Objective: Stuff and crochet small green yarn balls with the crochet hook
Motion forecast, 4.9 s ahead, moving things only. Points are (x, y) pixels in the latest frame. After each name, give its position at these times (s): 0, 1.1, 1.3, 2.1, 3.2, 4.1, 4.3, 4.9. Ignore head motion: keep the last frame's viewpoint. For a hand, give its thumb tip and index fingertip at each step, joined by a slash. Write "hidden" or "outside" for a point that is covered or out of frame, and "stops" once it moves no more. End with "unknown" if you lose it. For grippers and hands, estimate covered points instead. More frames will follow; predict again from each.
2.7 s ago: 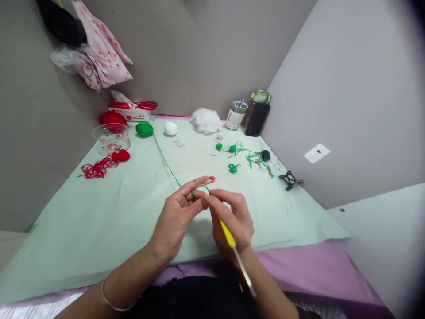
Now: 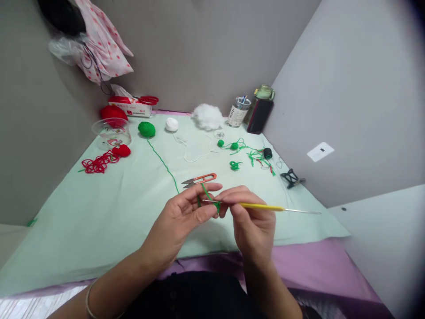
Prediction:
yellow-handled crochet hook: (260, 207) (252, 209) (243, 218) (250, 199) (227, 240) (261, 203) (247, 202) (222, 241)
small green crochet piece: (217, 206) (211, 198) (208, 198) (208, 198) hidden (204, 194) (210, 199) (207, 195)
left hand: (216, 202)/(221, 187) (213, 197)/(215, 182) (214, 198)/(213, 180) (209, 195)/(211, 183) (209, 196)/(210, 182) (208, 195)/(211, 185) (212, 198)/(213, 186) (208, 194)/(208, 178)
right hand: (231, 204)/(223, 202) (226, 199)/(216, 197) (216, 203)/(206, 196) (225, 194)/(217, 193) (211, 211)/(200, 204) (230, 197)/(219, 193) (224, 195)/(215, 194) (210, 208)/(198, 202)

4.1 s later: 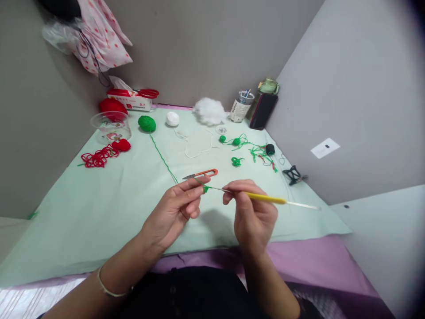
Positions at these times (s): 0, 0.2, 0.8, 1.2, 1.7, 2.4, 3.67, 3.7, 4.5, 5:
yellow-handled crochet hook: (264, 198) (250, 198) (224, 236) (254, 193) (256, 194) (235, 235) (255, 194) (255, 194) (252, 187) (253, 188)
small green crochet piece: (205, 189) (212, 194) (209, 191) (211, 195) (209, 197) hidden (206, 194) (206, 194) (211, 197) (210, 195)
right hand: (232, 192)/(222, 189) (226, 191)/(217, 189) (211, 204)/(199, 198) (226, 193)/(216, 191) (232, 191)/(223, 191) (216, 205)/(206, 198) (232, 191)/(225, 192) stops

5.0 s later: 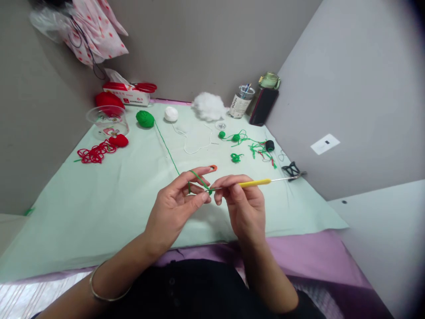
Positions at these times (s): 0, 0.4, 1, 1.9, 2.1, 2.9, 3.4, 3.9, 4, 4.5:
yellow-handled crochet hook: (254, 183) (250, 181) (234, 177) (256, 189) (260, 204) (250, 217) (228, 225) (250, 190) (249, 183) (260, 209)
left hand: (213, 192)/(213, 169) (210, 192)/(213, 175) (205, 187)/(212, 175) (206, 189)/(208, 177) (204, 185)/(210, 178) (210, 188)/(212, 174) (210, 188)/(213, 174) (212, 192)/(215, 172) (212, 192)/(215, 171) (208, 189)/(212, 176)
right hand: (233, 184)/(224, 186) (233, 182)/(224, 186) (228, 180)/(221, 188) (231, 187)/(222, 189) (229, 194)/(218, 193) (221, 200)/(211, 193) (213, 198)/(205, 190) (223, 187)/(216, 184) (231, 184)/(221, 186) (224, 195)/(214, 190)

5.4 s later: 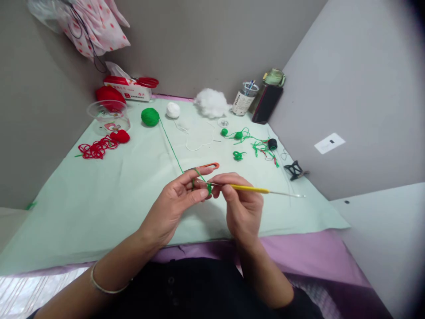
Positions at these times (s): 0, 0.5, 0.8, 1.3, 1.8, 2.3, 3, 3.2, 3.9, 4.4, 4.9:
yellow-handled crochet hook: (250, 189) (222, 229) (253, 192) (248, 228) (251, 193) (255, 186) (253, 196) (245, 214) (256, 180) (260, 188) (259, 197)
right hand: (223, 183)/(215, 182) (212, 197)/(202, 191) (232, 190)/(220, 190) (219, 197)/(210, 191) (223, 187)/(213, 185) (229, 184)/(220, 183) (227, 189)/(215, 187) (214, 195)/(205, 187) (235, 183)/(223, 185) (232, 187)/(221, 185) (225, 188)/(216, 184)

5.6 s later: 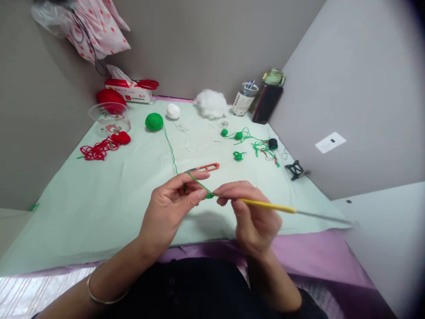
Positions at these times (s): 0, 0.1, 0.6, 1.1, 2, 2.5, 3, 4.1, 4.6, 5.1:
yellow-handled crochet hook: (269, 206) (257, 224) (261, 188) (259, 194) (250, 204) (256, 185) (235, 225) (262, 192) (244, 210) (249, 190)
small green crochet piece: (209, 195) (208, 192) (207, 191) (208, 194) (205, 187) (209, 194) (209, 182) (206, 187) (206, 190) (209, 190)
left hand: (209, 190)/(209, 176) (209, 189)/(206, 176) (210, 186)/(212, 171) (210, 188)/(211, 173) (208, 184)/(212, 176) (209, 187)/(211, 180) (209, 187)/(211, 175) (208, 185)/(210, 169) (208, 184)/(214, 172) (210, 187)/(213, 167)
right hand: (232, 199)/(221, 197) (222, 204)/(211, 198) (235, 188)/(224, 188) (227, 192)/(217, 190) (221, 192)/(212, 186) (233, 188)/(220, 189) (213, 196)/(204, 186) (232, 189)/(221, 187) (218, 193)/(209, 188) (223, 187)/(216, 185)

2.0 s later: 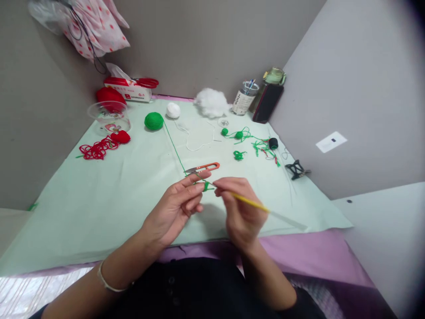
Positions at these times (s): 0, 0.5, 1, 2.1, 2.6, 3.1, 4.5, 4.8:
yellow-handled crochet hook: (251, 203) (258, 184) (236, 224) (264, 192) (245, 209) (250, 189) (256, 188) (223, 231)
left hand: (209, 183)/(212, 175) (210, 186)/(211, 179) (210, 186)/(211, 174) (209, 184)/(211, 168) (209, 183)/(214, 170) (211, 186)/(213, 166) (208, 187)/(211, 175) (210, 187)/(212, 173)
right hand: (222, 191)/(213, 185) (234, 187)/(221, 188) (214, 195)/(205, 185) (233, 188)/(222, 186) (219, 192)/(210, 187) (224, 186)/(217, 184) (230, 189)/(220, 189) (211, 200)/(201, 193)

